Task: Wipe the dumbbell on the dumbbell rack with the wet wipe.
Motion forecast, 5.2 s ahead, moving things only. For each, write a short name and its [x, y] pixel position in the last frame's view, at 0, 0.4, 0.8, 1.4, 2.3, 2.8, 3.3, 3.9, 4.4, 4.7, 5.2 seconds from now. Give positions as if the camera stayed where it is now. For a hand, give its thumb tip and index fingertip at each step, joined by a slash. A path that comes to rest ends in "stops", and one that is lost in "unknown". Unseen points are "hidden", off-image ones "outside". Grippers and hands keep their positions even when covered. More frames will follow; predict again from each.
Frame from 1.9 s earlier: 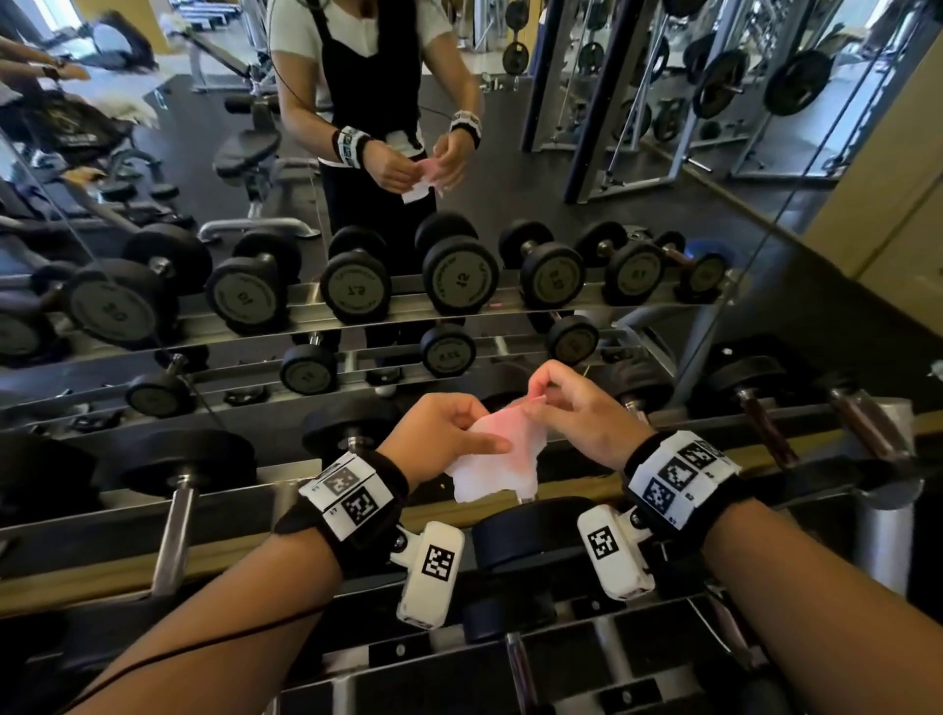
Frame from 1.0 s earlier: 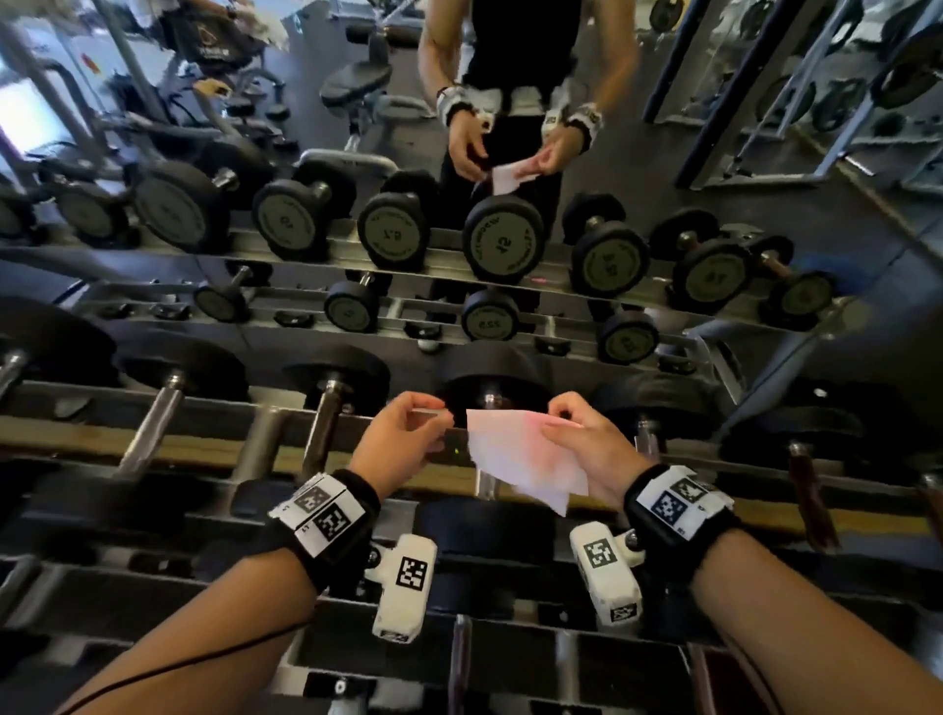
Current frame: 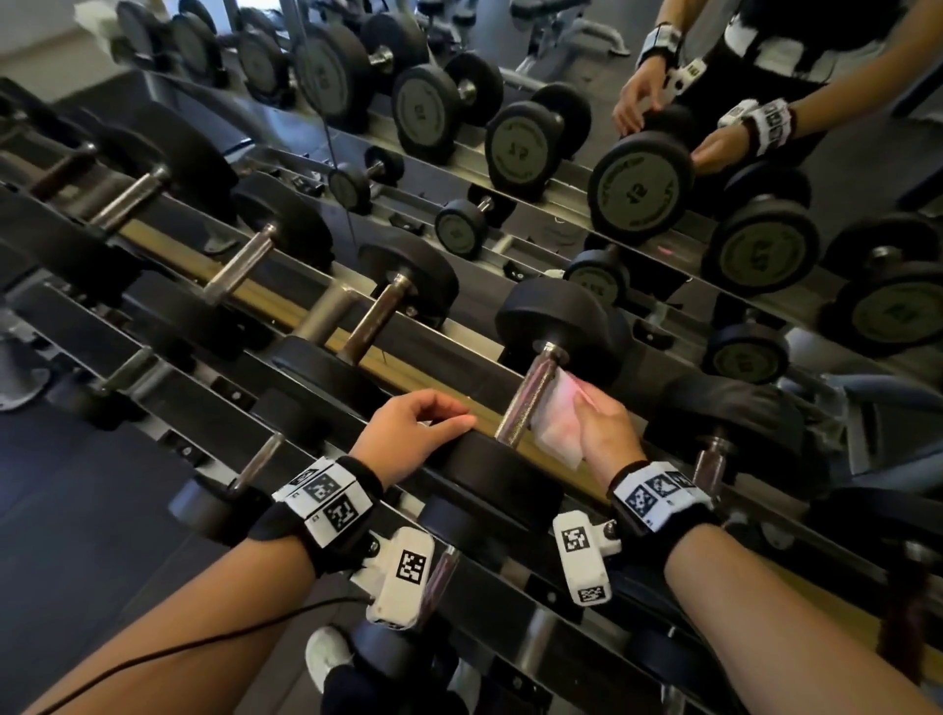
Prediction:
pink-stained white wet wipe: [558, 420] [549, 438] [554, 396] [559, 388] [537, 374] [522, 350] [539, 366] [529, 368] [516, 376] [503, 381] [533, 394]
right hand: [571, 400]/[553, 385] [533, 414]/[520, 422] [544, 409]/[532, 381] [545, 398]/[525, 380] [530, 403]/[520, 415] [614, 373]/[592, 340] [559, 402]/[522, 380] [544, 405]/[518, 385] [520, 345]/[507, 370] [523, 398]/[491, 390] [548, 395]/[520, 399]

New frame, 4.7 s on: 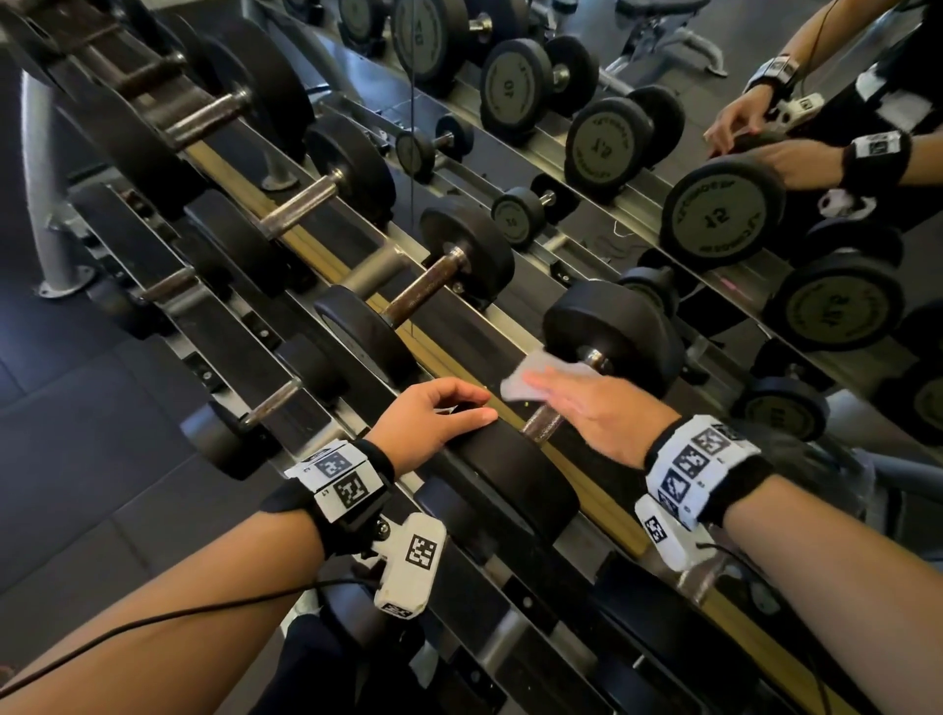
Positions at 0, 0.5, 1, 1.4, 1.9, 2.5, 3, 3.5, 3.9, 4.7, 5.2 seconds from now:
pink-stained white wet wipe: [542, 379] [572, 399] [548, 389] [552, 350] [604, 407] [589, 427] [608, 412] [600, 429] [578, 434] [598, 360] [578, 353]
left hand: [496, 415]/[494, 401] [492, 415]/[493, 400] [496, 415]/[493, 399] [491, 414]/[496, 406] [531, 459]/[516, 416] [521, 456]/[513, 415] [521, 459]/[514, 414] [520, 456]/[513, 413] [520, 457]/[516, 416] [578, 318]/[568, 326] [555, 334]/[563, 320]
right hand: [559, 400]/[527, 384] [588, 404]/[557, 401] [564, 426]/[529, 408] [565, 392]/[538, 360] [593, 399]/[583, 405] [593, 408]/[572, 395] [614, 396]/[594, 380] [599, 412]/[580, 403] [563, 426]/[548, 420] [602, 378]/[626, 390] [616, 324]/[612, 326]

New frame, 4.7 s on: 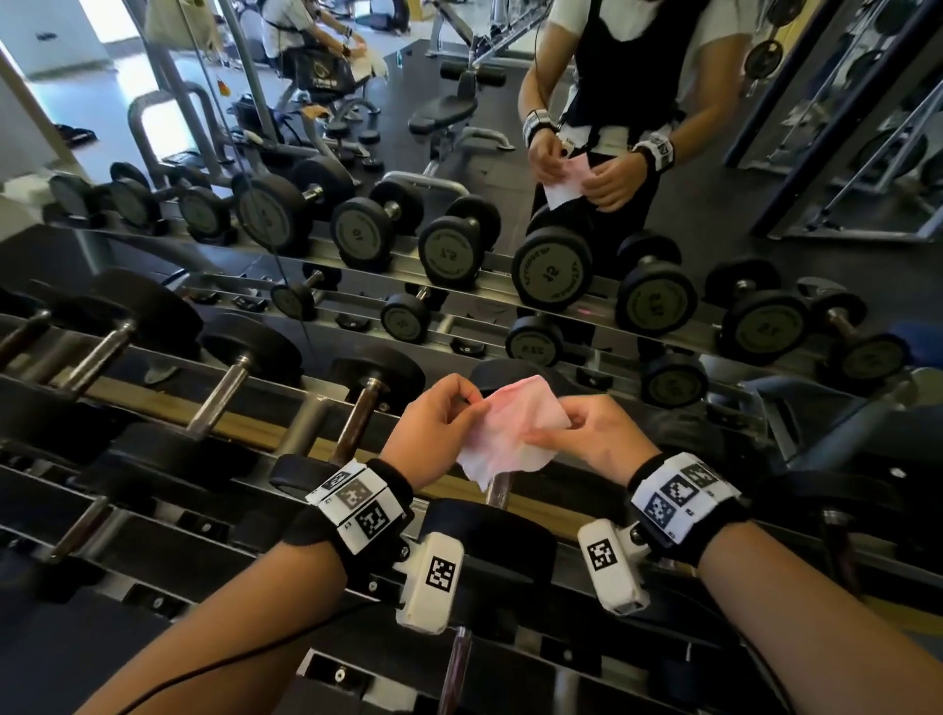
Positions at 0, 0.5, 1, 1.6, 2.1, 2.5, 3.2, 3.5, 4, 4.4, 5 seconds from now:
pink-stained white wet wipe: [511, 427] [495, 430] [476, 435] [495, 434] [457, 466] [473, 439] [465, 450] [496, 455] [472, 432] [482, 481] [475, 471]
left hand: [484, 405]/[480, 414] [474, 425]/[475, 410] [453, 425]/[451, 408] [469, 413]/[467, 405] [445, 446]/[456, 444] [474, 422]/[491, 433] [469, 440]/[482, 448] [485, 460]/[510, 454] [476, 431]/[491, 446] [477, 496]/[495, 497] [487, 466]/[503, 471]
right hand: [519, 440]/[541, 437] [511, 398]/[509, 400] [494, 424]/[515, 386] [519, 416]/[516, 381] [507, 467]/[507, 428] [505, 519]/[500, 502] stops

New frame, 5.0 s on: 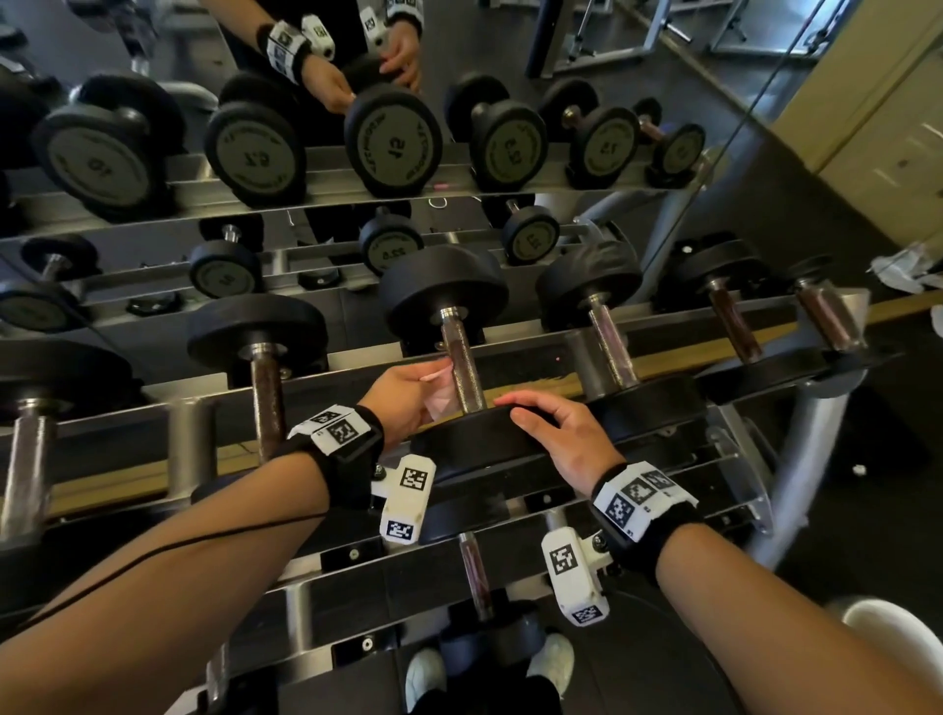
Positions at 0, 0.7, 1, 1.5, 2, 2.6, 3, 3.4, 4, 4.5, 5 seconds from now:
pink-stained white wet wipe: [439, 386] [439, 377] [423, 374] [436, 384] [466, 362] [451, 345] [461, 397] [412, 426] [434, 620] [450, 579] [465, 566]
left hand: [451, 374]/[466, 372] [441, 371]/[463, 357] [424, 365]/[441, 353] [443, 368]/[464, 363] [470, 377]/[480, 392] [442, 375]/[472, 351] [446, 399]/[468, 397] [382, 410]/[409, 391] [420, 611]/[430, 590] [447, 578]/[455, 564] [458, 571]/[471, 555]
right hand: [513, 413]/[499, 400] [513, 413]/[499, 401] [512, 412]/[497, 403] [511, 412]/[497, 400] [515, 413]/[508, 395] [518, 410]/[510, 398] [518, 409]/[509, 401] [529, 466]/[529, 409] [523, 641]/[515, 618] [505, 636]/[501, 627] [508, 628]/[502, 622]

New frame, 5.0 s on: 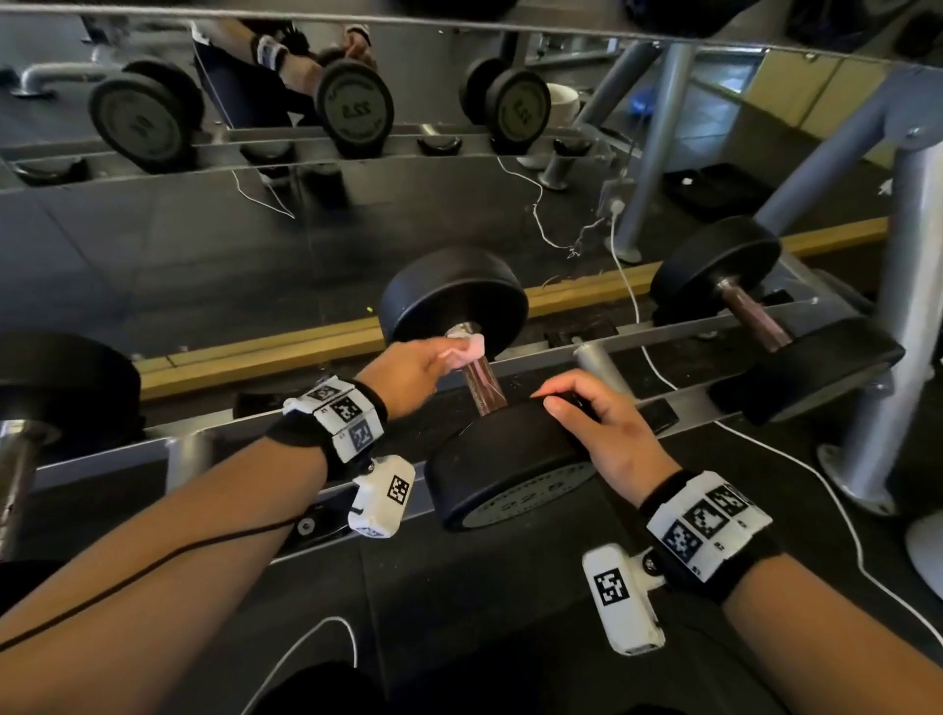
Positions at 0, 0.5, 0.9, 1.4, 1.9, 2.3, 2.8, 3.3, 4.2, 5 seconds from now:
pink-stained white wet wipe: [463, 351] [443, 372] [472, 367] [456, 322] [489, 379] [495, 387] [490, 375] [491, 372] [443, 368] [451, 359]
left hand: [450, 353]/[471, 340] [445, 360]/[471, 355] [454, 392]/[493, 371] [446, 315]/[475, 308] [465, 396]/[510, 379] [471, 408]/[519, 391] [466, 385]/[508, 376] [478, 392]/[523, 379] [454, 362]/[470, 367] [446, 389]/[471, 360]
right hand: [547, 404]/[534, 401] [548, 400]/[529, 398] [550, 396]/[531, 396] [551, 398]/[540, 391] [554, 400]/[560, 385] [555, 399]/[559, 391] [553, 401]/[553, 398] [555, 399]/[547, 401] [516, 422]/[502, 408] [521, 422]/[505, 405]

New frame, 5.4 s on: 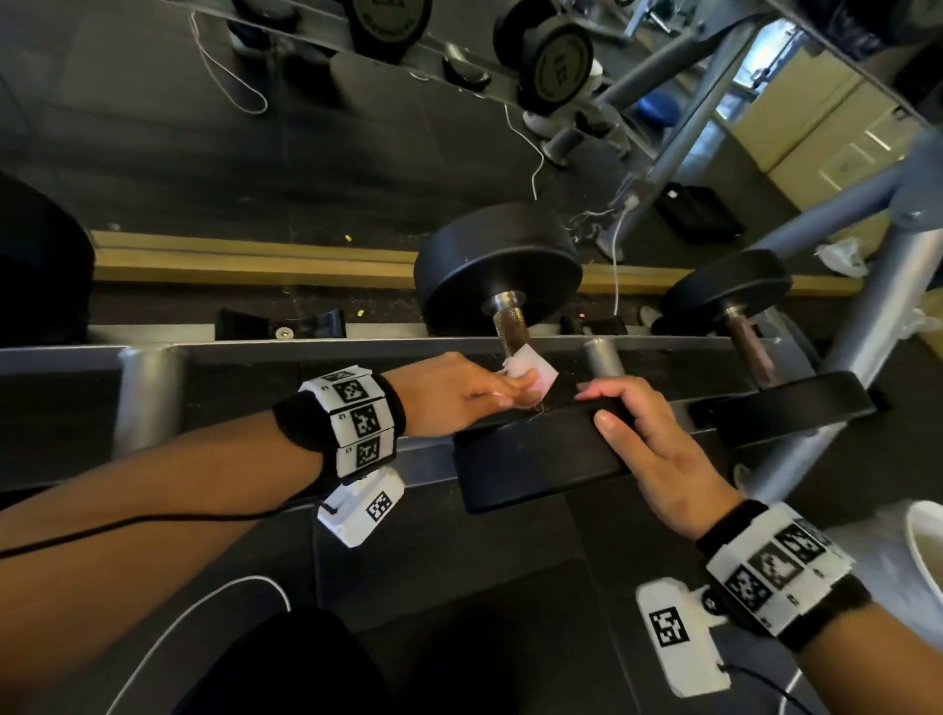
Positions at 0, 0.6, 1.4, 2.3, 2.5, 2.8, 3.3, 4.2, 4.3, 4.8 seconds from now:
pink-stained white wet wipe: [529, 374] [535, 381] [527, 372] [481, 360] [499, 376] [483, 358] [511, 358] [596, 313] [568, 346] [588, 332]
left hand: [510, 399]/[537, 390] [501, 412]/[557, 396] [475, 398]/[536, 394] [477, 346]/[485, 320] [510, 360]/[527, 356] [478, 333]/[497, 330] [504, 346]/[529, 342] [559, 312]/[603, 311] [533, 353]/[582, 359] [569, 321]/[591, 333]
right hand: [601, 419]/[575, 398] [601, 420]/[578, 398] [599, 421]/[576, 400] [600, 418]/[577, 398] [601, 419]/[578, 399] [605, 421]/[579, 401] [604, 422]/[583, 402] [596, 422]/[642, 404] stops

